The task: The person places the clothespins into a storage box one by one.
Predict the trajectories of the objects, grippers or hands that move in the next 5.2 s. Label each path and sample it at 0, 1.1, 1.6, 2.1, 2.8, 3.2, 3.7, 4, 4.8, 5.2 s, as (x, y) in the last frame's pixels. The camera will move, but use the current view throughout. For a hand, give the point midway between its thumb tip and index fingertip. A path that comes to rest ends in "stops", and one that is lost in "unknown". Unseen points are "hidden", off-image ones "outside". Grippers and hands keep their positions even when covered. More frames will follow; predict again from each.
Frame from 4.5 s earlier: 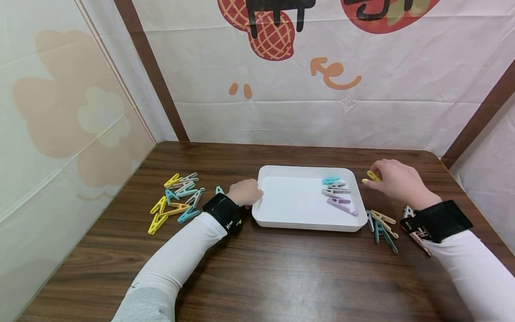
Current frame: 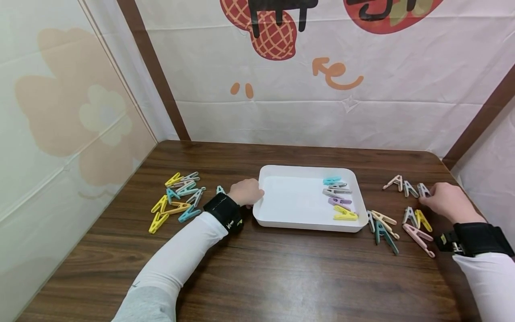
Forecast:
gray clothespin: (423, 191) (344, 214) (344, 223) stops
right hand: (414, 202) (338, 218) (339, 222) (340, 221) (339, 214) (356, 186) (384, 171) (400, 177) (399, 199) (400, 199)

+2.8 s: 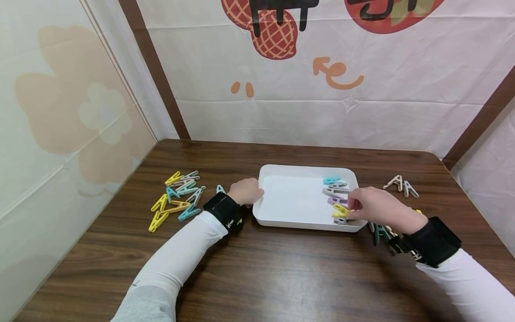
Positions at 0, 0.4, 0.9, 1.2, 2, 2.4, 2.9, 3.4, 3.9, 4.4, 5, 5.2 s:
gray clothespin: (410, 189) (410, 189) (410, 189) (410, 189) (409, 188) (409, 188) (409, 181) (391, 165) (357, 159) (323, 161) (312, 175) (316, 178)
right hand: (339, 214) (356, 186) (384, 171) (400, 177) (399, 199) (400, 199) (401, 191) (383, 172) (351, 166) (319, 167) (308, 179) (312, 180)

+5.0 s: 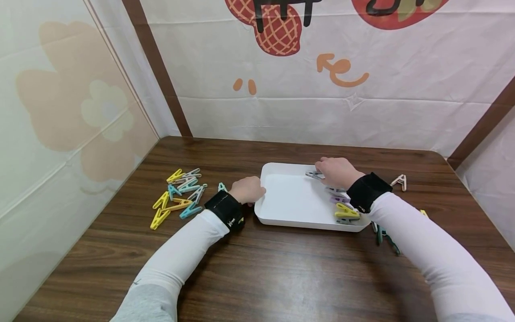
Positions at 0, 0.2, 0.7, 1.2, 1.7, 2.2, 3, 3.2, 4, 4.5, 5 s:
pale beige clothespin: (400, 182) (400, 182) (400, 182) (400, 182) (400, 182) (400, 182) (395, 186) (397, 182) (397, 182) (388, 167) (357, 157)
right hand: (310, 178) (315, 179) (319, 179) (317, 171) (344, 156) (379, 165) (385, 184) (389, 183) (391, 187) (383, 174) (352, 163)

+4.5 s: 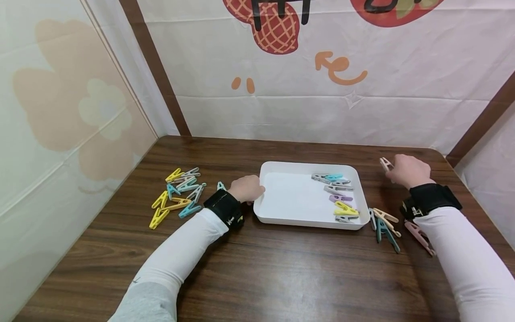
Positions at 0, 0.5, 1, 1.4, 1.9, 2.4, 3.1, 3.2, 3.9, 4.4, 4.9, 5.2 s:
pale beige clothespin: (386, 165) (356, 155) (326, 163) (314, 180) (314, 184) (318, 185) stops
right hand: (381, 172) (351, 161) (321, 169) (308, 182) (310, 187) (315, 188) (322, 178) (326, 175) (376, 191) (400, 218) stops

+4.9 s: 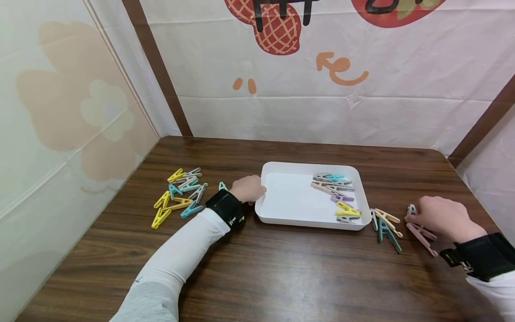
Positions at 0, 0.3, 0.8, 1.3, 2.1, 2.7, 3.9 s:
gray clothespin: (411, 211) (410, 210) (404, 209) (402, 205) (352, 183) (320, 195) (327, 198)
right hand: (403, 221) (402, 221) (399, 219) (395, 213) (344, 187) (316, 198) (350, 192)

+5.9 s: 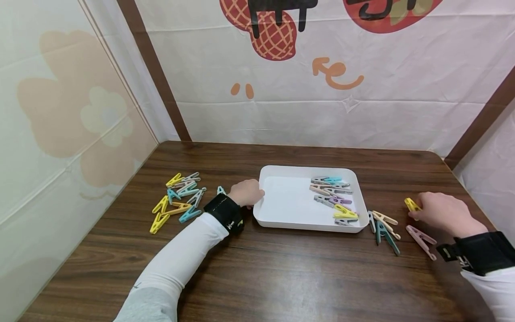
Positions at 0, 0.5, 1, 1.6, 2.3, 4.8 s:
yellow clothespin: (412, 205) (385, 187) (353, 188) (327, 203) (323, 210) (328, 211)
right hand: (404, 214) (376, 193) (345, 195) (320, 207) (318, 215) (409, 239)

